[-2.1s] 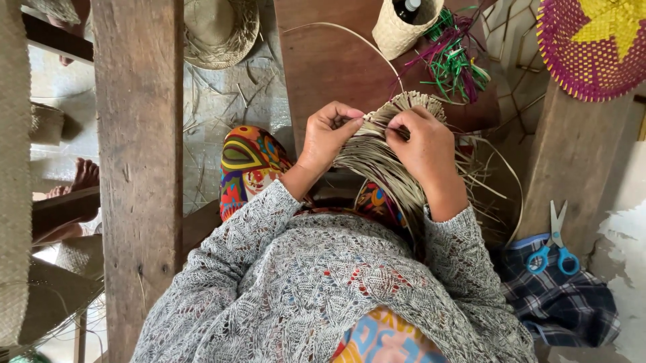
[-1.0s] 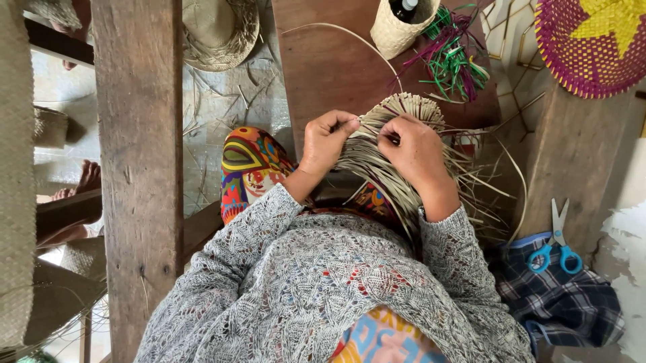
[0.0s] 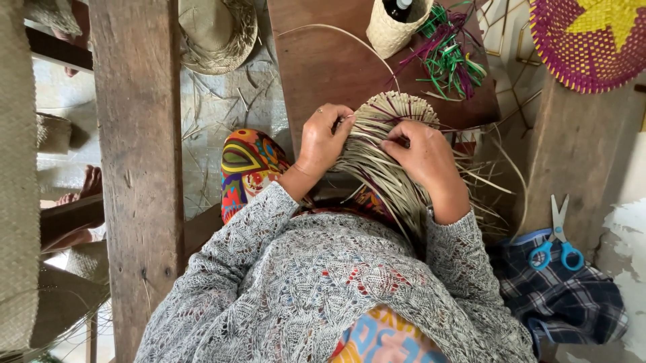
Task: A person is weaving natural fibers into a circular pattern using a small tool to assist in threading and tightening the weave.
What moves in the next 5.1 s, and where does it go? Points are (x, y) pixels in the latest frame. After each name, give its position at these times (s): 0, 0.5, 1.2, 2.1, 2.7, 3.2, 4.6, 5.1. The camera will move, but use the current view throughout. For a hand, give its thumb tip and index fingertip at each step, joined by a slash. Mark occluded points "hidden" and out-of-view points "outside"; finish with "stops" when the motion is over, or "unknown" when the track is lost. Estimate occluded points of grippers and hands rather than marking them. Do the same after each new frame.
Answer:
round cream straw weaving with purple pattern: (382, 137) (387, 146) (373, 167) (358, 146) (374, 112) (368, 127) (368, 159) (371, 177)
left hand: (354, 119)/(352, 114) (355, 127)/(357, 121) (348, 129)/(354, 123) (291, 145)/(294, 102) (324, 166)/(304, 135) (315, 151)/(297, 118) (369, 109)/(382, 91) (373, 131)/(393, 116)
right hand: (386, 143)/(389, 139) (413, 115)/(419, 95) (406, 131)/(411, 135) (426, 163)/(463, 132) (405, 168)/(415, 164) (425, 162)/(443, 139) (423, 178)/(436, 179) (418, 196)/(452, 149)

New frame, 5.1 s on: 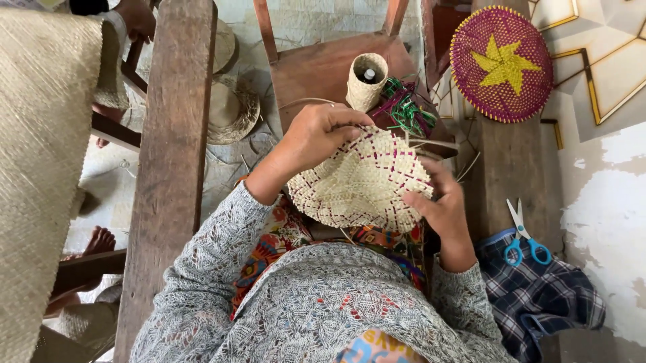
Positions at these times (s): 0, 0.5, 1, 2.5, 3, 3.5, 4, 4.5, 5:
round cream straw weaving with purple pattern: (360, 178) (331, 166) (328, 150) (325, 182) (325, 182) (324, 182) (326, 178) (373, 202) (380, 169)
left hand: (357, 135)/(370, 124) (339, 160)/(332, 126) (306, 172)/(311, 150) (317, 197)/(316, 186) (312, 197)/(311, 191) (316, 198)/(311, 189) (314, 200)/(314, 197) (323, 124)/(297, 69) (332, 129)/(330, 120)
right hand: (400, 196)/(420, 158) (366, 196)/(355, 189) (361, 194)/(357, 187) (334, 186)/(330, 193) (333, 199)/(328, 200) (334, 202)/(332, 203) (336, 180)/(336, 186) (411, 169)/(433, 175) (467, 125)/(463, 122)

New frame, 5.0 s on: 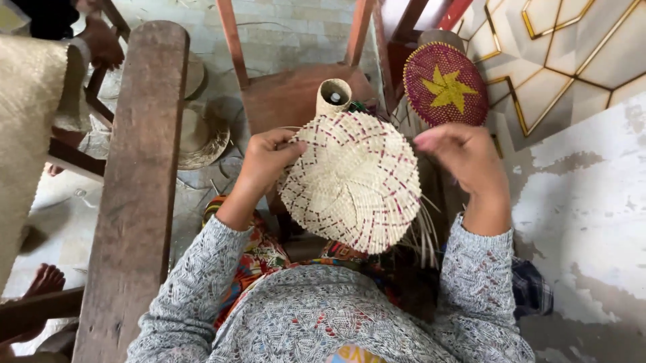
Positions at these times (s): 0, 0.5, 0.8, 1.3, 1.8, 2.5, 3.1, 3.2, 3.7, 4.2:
round cream straw weaving with purple pattern: (349, 182) (344, 193) (337, 208) (336, 195) (337, 176) (342, 151) (337, 160) (341, 155) (368, 155) (347, 140)
small lilac weaving tool: hidden hidden hidden (418, 202) (412, 211) (398, 203) (386, 212) (391, 209) (420, 198) (462, 176)
left hand: (304, 147)/(302, 139) (298, 160)/(290, 119) (340, 155)/(347, 137) (326, 146)/(330, 143) (309, 116)/(309, 111) (296, 192)/(282, 160) (299, 193)/(285, 165) (296, 189)/(285, 160) (303, 161)/(310, 160) (335, 158)/(342, 148)
right hand: (421, 137)/(418, 136) (390, 168)/(395, 157) (371, 172)/(370, 162) (404, 159)/(399, 162) (395, 183)/(400, 182) (392, 174)/(399, 175) (386, 181)/(393, 183) (391, 175)/(398, 178) (420, 162)/(433, 168) (463, 120)/(455, 121)

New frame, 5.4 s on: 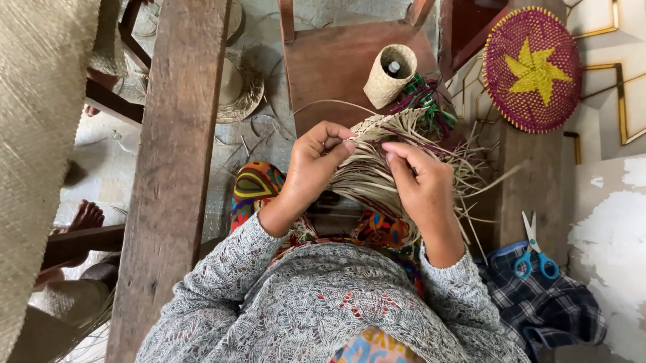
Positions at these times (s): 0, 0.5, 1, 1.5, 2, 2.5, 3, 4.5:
round cream straw weaving with purple pattern: (378, 141) (376, 147) (371, 146) (368, 144) (367, 152) (372, 143) (374, 140) (394, 158)
left hand: (351, 144)/(352, 134) (358, 157)/(359, 148) (353, 159)/(353, 149) (347, 160)/(347, 150) (345, 160)/(346, 149) (356, 185)/(364, 178) (366, 191)/(362, 202) (416, 193)/(436, 182)
right hand: (395, 153)/(382, 146) (394, 150)/(390, 150) (376, 164)/(376, 158) (372, 162)/(369, 162) (374, 156)/(374, 154) (378, 169)/(381, 157) (397, 179)/(397, 182) (425, 201)/(424, 202)

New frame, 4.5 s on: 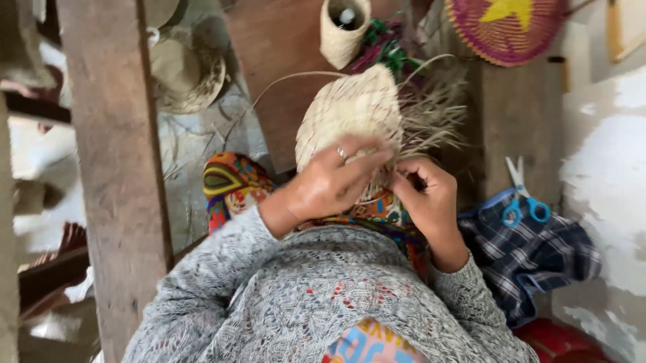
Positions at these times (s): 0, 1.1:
round cream straw weaving with purple pattern: (349, 129) (382, 208)
left hand: (375, 166)/(393, 152) (437, 171)/(440, 171)
right hand: (393, 169)/(393, 171) (459, 175)/(451, 162)

